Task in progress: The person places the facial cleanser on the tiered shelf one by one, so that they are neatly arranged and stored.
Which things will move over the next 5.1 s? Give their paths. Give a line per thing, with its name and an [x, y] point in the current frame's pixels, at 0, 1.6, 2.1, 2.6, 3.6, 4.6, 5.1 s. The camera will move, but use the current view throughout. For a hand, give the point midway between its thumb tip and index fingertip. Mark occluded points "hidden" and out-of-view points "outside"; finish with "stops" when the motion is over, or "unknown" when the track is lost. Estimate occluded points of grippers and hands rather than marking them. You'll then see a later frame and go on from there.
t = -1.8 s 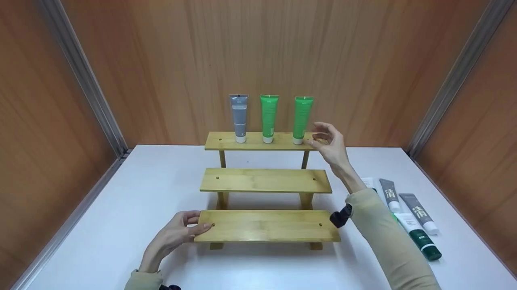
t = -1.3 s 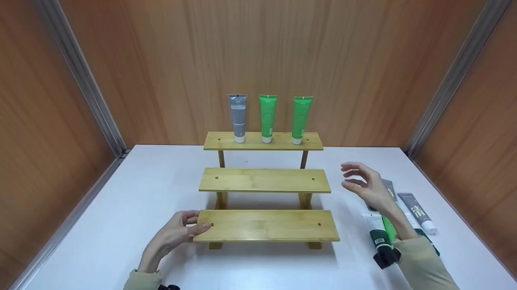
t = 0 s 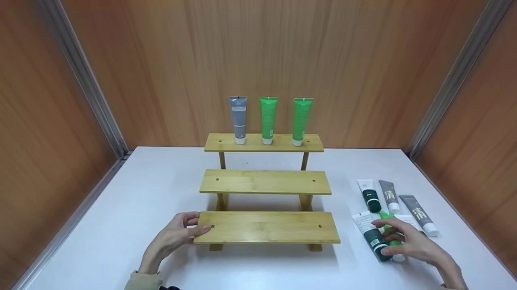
white and dark green cleanser tube: [372, 236] hidden [360, 221] [358, 218] [357, 209] [357, 195] [354, 184]

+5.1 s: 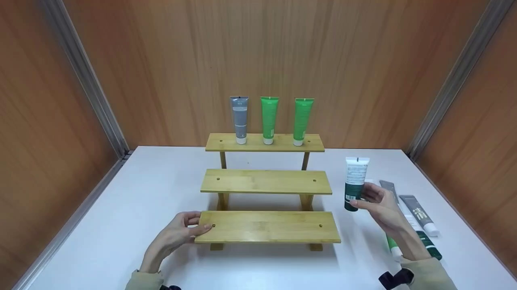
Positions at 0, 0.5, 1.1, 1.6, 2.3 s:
white and dark green cleanser tube: [355, 184] [344, 174] [320, 162] [303, 158] [279, 158]
right hand: [350, 192] [337, 183] [312, 170] [295, 166] [271, 165]

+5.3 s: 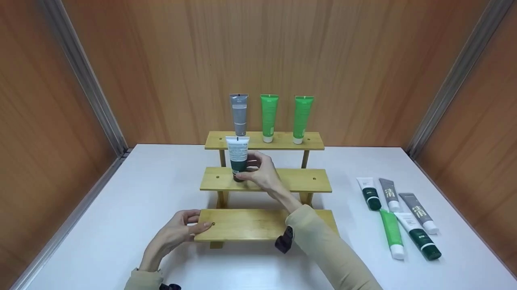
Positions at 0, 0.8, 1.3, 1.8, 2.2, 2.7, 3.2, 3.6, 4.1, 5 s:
white and dark green cleanser tube: [369, 193] [369, 193] [369, 193] [369, 193] [369, 193] [370, 193] [368, 194] [364, 199] [360, 205] [354, 212]
right hand: [235, 166] [301, 184] [353, 190] [364, 200] [364, 202] [365, 203] [364, 206] [364, 210] [365, 214] [358, 212]

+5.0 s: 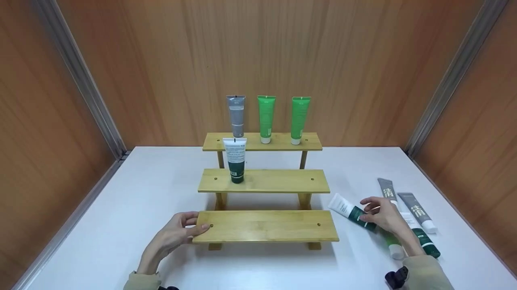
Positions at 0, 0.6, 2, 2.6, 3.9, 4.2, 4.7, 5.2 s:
white and dark green cleanser tube: [352, 213] [353, 213] [354, 202] [355, 192] [339, 175] [338, 170] [327, 165] [314, 163]
right hand: [357, 212] [356, 216] [357, 206] [354, 197] [334, 179] [332, 176] [322, 170] [310, 167]

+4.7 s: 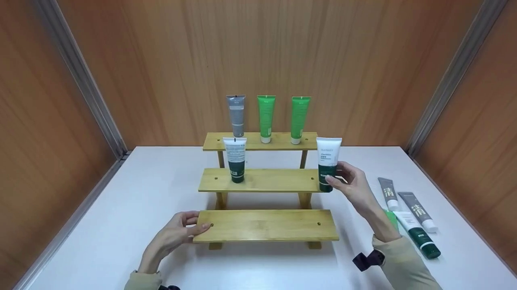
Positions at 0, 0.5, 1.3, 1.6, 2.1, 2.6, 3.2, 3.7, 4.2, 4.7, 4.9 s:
white and dark green cleanser tube: [327, 164] [314, 162] [295, 158] [288, 158] [278, 159] [271, 160] stops
right hand: [322, 170] [310, 167] [289, 163] [281, 163] [272, 164] [266, 164] [265, 164] [265, 164] [299, 173] [361, 204] [377, 212]

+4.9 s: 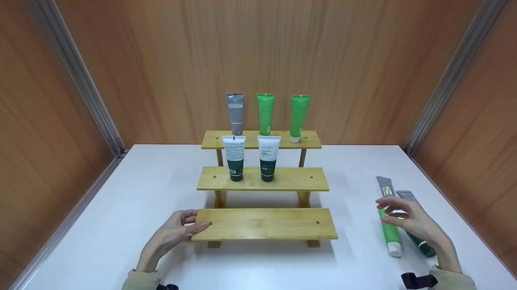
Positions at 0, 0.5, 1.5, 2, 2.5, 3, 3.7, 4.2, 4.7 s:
bright green tube with white cap: [389, 231] [389, 231] [383, 230] [380, 230] [377, 228] [375, 215] [375, 201] [375, 197] [366, 188]
right hand: [375, 211] [385, 228] [383, 230] [380, 233] [378, 230] [374, 220] [373, 207] [372, 201] [361, 193]

